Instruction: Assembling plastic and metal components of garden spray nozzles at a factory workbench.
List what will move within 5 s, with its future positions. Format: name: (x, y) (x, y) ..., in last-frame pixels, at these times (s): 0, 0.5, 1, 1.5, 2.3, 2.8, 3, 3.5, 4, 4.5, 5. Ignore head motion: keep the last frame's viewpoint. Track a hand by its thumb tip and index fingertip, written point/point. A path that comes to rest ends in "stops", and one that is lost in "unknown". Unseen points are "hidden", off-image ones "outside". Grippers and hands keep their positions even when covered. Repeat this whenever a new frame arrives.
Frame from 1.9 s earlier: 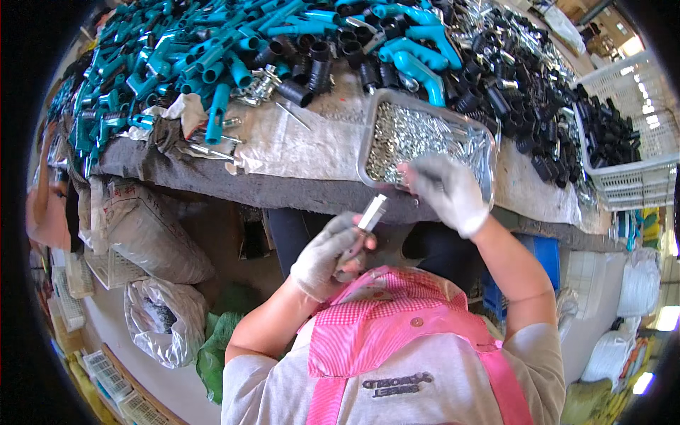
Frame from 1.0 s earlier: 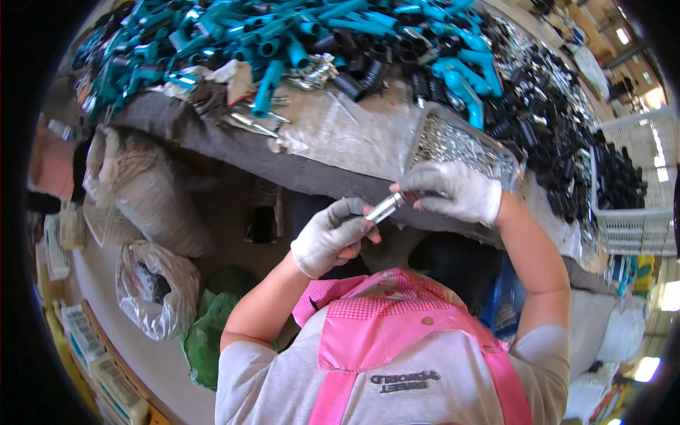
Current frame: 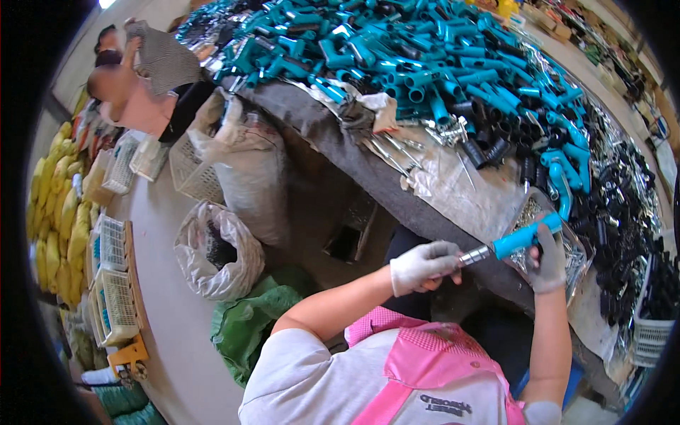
steel outer tube: (459, 261) (452, 300) (476, 309) (461, 320) hidden hidden hidden hidden (446, 310) (474, 311) (483, 317)
teal slotted sleeve: (526, 236) (509, 289) (516, 310) (495, 319) (508, 286) (512, 282) (510, 285) (516, 285) (483, 264) (511, 265) (520, 282)
left hand: (458, 261)/(458, 264) (466, 292)/(473, 287) (497, 293)/(497, 301) (502, 301)/(496, 314) (496, 284)/(499, 290) (499, 292)/(503, 290) (497, 297)/(501, 286) (480, 316)/(489, 274) (471, 251)/(478, 269) (501, 258)/(505, 270) (513, 280)/(515, 279)
right hand: (541, 222)/(536, 219) (517, 289)/(519, 276) (542, 289)/(522, 300) (522, 295)/(503, 297) (534, 269)/(534, 264) (513, 299)/(515, 293) (505, 304)/(514, 294) (515, 293)/(509, 282) (520, 250)/(518, 248) (540, 275)/(544, 268) (516, 296)/(523, 293)

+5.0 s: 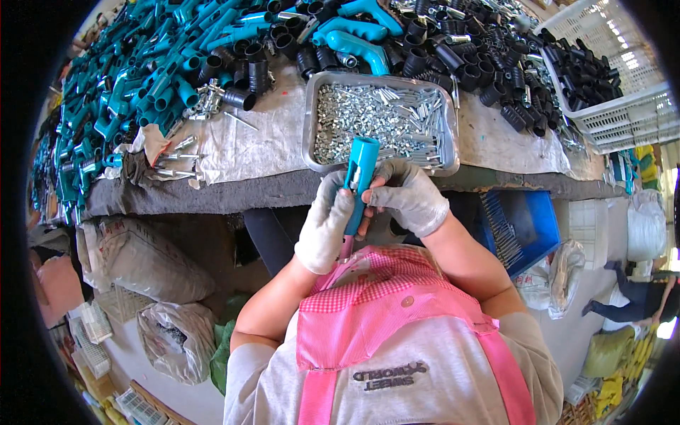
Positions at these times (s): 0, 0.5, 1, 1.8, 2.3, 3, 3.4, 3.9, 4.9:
steel outer tube: (346, 246) (331, 254) (334, 260) (347, 268) (353, 277) (361, 271) (390, 199) (390, 230) hidden
teal slotted sleeve: (358, 183) (319, 187) (334, 181) (354, 191) (376, 200) (367, 196) (365, 134) (394, 170) (345, 190)
left hand: (346, 188)/(360, 179) (320, 189)/(330, 183) (308, 177)/(349, 180) (331, 189)/(374, 178) (354, 193)/(397, 198) (343, 189)/(383, 198) (365, 136)/(385, 134) (392, 170)/(398, 174) (359, 197)/(347, 168)
right hand: (369, 198)/(378, 189) (360, 122)/(361, 114) (356, 188)/(356, 179) (365, 208)/(369, 203) (392, 216)/(396, 207) (387, 221)/(369, 203) (385, 211)/(390, 178) (544, 120)/(550, 112) (425, 78)/(423, 67)

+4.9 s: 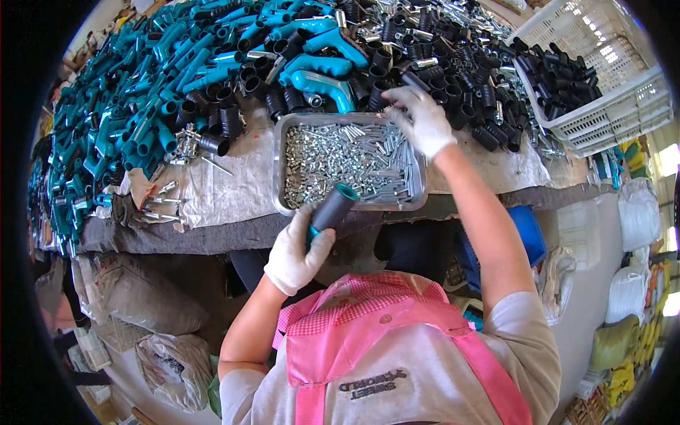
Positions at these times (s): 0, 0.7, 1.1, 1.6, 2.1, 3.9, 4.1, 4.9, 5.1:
steel outer tube: hidden hidden hidden hidden hidden hidden hidden (220, 217) (221, 129)
teal slotted sleeve: (317, 228) (316, 244) (297, 255) (281, 235) (305, 255) hidden hidden hidden (271, 166)
smooth black sleeve: (333, 209) (334, 227) (312, 240) (286, 211) (319, 237) (316, 244) (304, 247) (325, 241) (323, 203)
teal pistol-grip handle: (324, 85) (324, 85) (324, 85) (330, 81) (375, 227) (345, 223) (362, 215) (384, 266) (368, 233)
steel coil spring: hidden (355, 211) (325, 227) (288, 192) (332, 219) hidden hidden hidden hidden
left hand: (329, 234)/(317, 207) (346, 250)/(329, 209) (327, 262)/(318, 232) (303, 228)/(301, 206) (337, 253)/(328, 218) (326, 261)/(316, 238) (324, 263)/(315, 238) (293, 217)/(302, 212) (236, 204)/(192, 173)
right hand: (391, 110)/(389, 98) (375, 214)/(363, 204) (343, 222)/(323, 219) (320, 81)/(308, 57) (368, 248)/(346, 212) (407, 236)/(377, 203) (416, 224)/(383, 200) (377, 228)/(351, 239) (363, 252)/(345, 213)

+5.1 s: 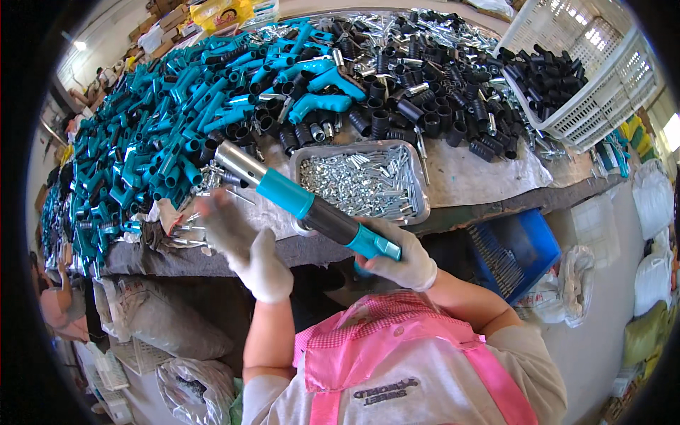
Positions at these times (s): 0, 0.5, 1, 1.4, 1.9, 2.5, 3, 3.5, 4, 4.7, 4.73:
steel outer tube: (240, 164) (260, 189) (317, 212) (312, 218) (327, 231) (318, 222) (365, 238) (338, 226) (351, 246) (371, 278) (371, 277)
teal slotted sleeve: (285, 193) (279, 225) (328, 245) (325, 249) (329, 259) (322, 254) (344, 256) (332, 254) (335, 264) (358, 286) (359, 285)
smooth black sleeve: (331, 222) (298, 261) (336, 274) (333, 275) (329, 281) (322, 279) hidden hidden hidden hidden hidden
teal pistol-grip handle: (374, 246) (330, 295) (352, 292) (346, 291) (327, 296) (322, 299) (297, 275) (317, 300) (317, 310) (301, 303) (301, 302)
steel nozzle tip: hidden hidden hidden hidden hidden (276, 140) (375, 219) (349, 192) (369, 216) (418, 245) (417, 245)
ribbed black sleeve: hidden hidden hidden hidden hidden hidden hidden (387, 115) (409, 168) (393, 266) (393, 265)
left hand: (257, 227)/(218, 200) (262, 223)/(280, 203) (313, 231)/(329, 217) (312, 233)/(326, 220) (321, 246)/(340, 236) (314, 240)/(335, 229) (356, 256)/(362, 246) (335, 240)/(346, 229) (345, 262)/(356, 252) (374, 289)/(376, 272) (373, 288)/(376, 272)
right hand: (370, 262)/(352, 230) (377, 200)/(373, 186) (475, 124)/(473, 113) (483, 101)/(486, 97) (275, 134)/(267, 132) (281, 144)/(273, 136) (386, 225)/(372, 215) (379, 123)/(387, 108) (406, 184)/(402, 140) (414, 250)/(386, 219) (417, 250)/(390, 216)

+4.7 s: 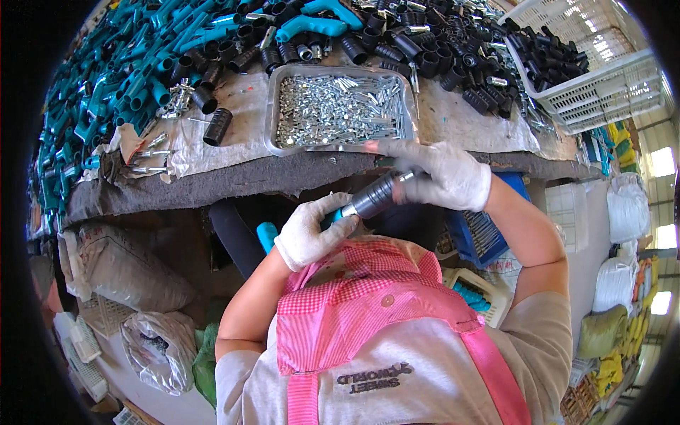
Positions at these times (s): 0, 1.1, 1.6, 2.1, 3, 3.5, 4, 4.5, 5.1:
steel outer tube: (350, 210) (228, 188) hidden hidden hidden hidden hidden hidden hidden
teal slotted sleeve: (335, 219) (261, 202) (332, 226) hidden hidden (325, 223) hidden hidden hidden
smooth black sleeve: hidden (313, 223) (343, 232) (347, 239) (342, 233) (338, 229) hidden hidden hidden
teal pistol-grip handle: (268, 236) (371, 246) (369, 239) (362, 249) hidden hidden hidden hidden hidden
ribbed black sleeve: (377, 197) (205, 182) hidden hidden hidden hidden hidden hidden hidden
left hand: (352, 223)/(355, 206) (185, 145)/(195, 139) (317, 211)/(326, 213) (351, 240)/(346, 238) (338, 208)/(331, 205) (307, 204)/(310, 195) (299, 206)/(309, 202) (315, 219)/(312, 219) (351, 229)/(354, 226)
right hand: (406, 181)/(380, 139) (366, 267)/(354, 216) (368, 255)/(366, 233) (367, 250)/(362, 232) (342, 234)/(344, 232) (353, 240)/(352, 233) (333, 233)/(327, 224) (499, 328)/(501, 329) (493, 173)/(494, 169)

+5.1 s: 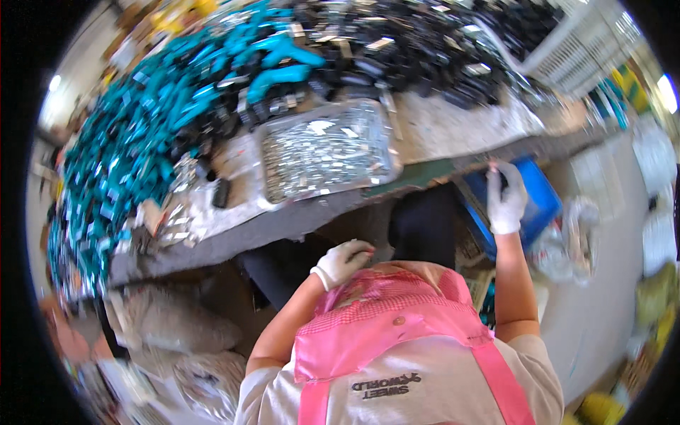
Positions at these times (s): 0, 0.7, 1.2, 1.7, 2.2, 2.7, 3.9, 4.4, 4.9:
steel outer tube: hidden hidden hidden (240, 105) (279, 178) (372, 233) (392, 241) (354, 242) (341, 254)
slim slotted steel tube: (392, 100) (392, 100) (402, 94) (369, 106) (320, 189) (381, 191) (413, 216) (376, 215) (367, 231)
thin steel rod: hidden hidden hidden hidden hidden hidden hidden (435, 187) (408, 207)
left hand: (365, 255)/(370, 251) (261, 142)/(260, 127) (240, 105)/(240, 102) (237, 100)/(228, 97) (271, 172)/(265, 158) (373, 216)/(389, 206) (397, 231)/(405, 219) (354, 233)/(368, 216) (350, 245)/(373, 228)
right hand: (494, 170)/(495, 166) (415, 119)/(417, 110) (428, 111)/(425, 102) (409, 127)/(400, 116) (360, 193)/(353, 182) (392, 181)/(382, 172) (497, 223)/(501, 223) (459, 188)/(455, 177) (413, 215)/(403, 206)

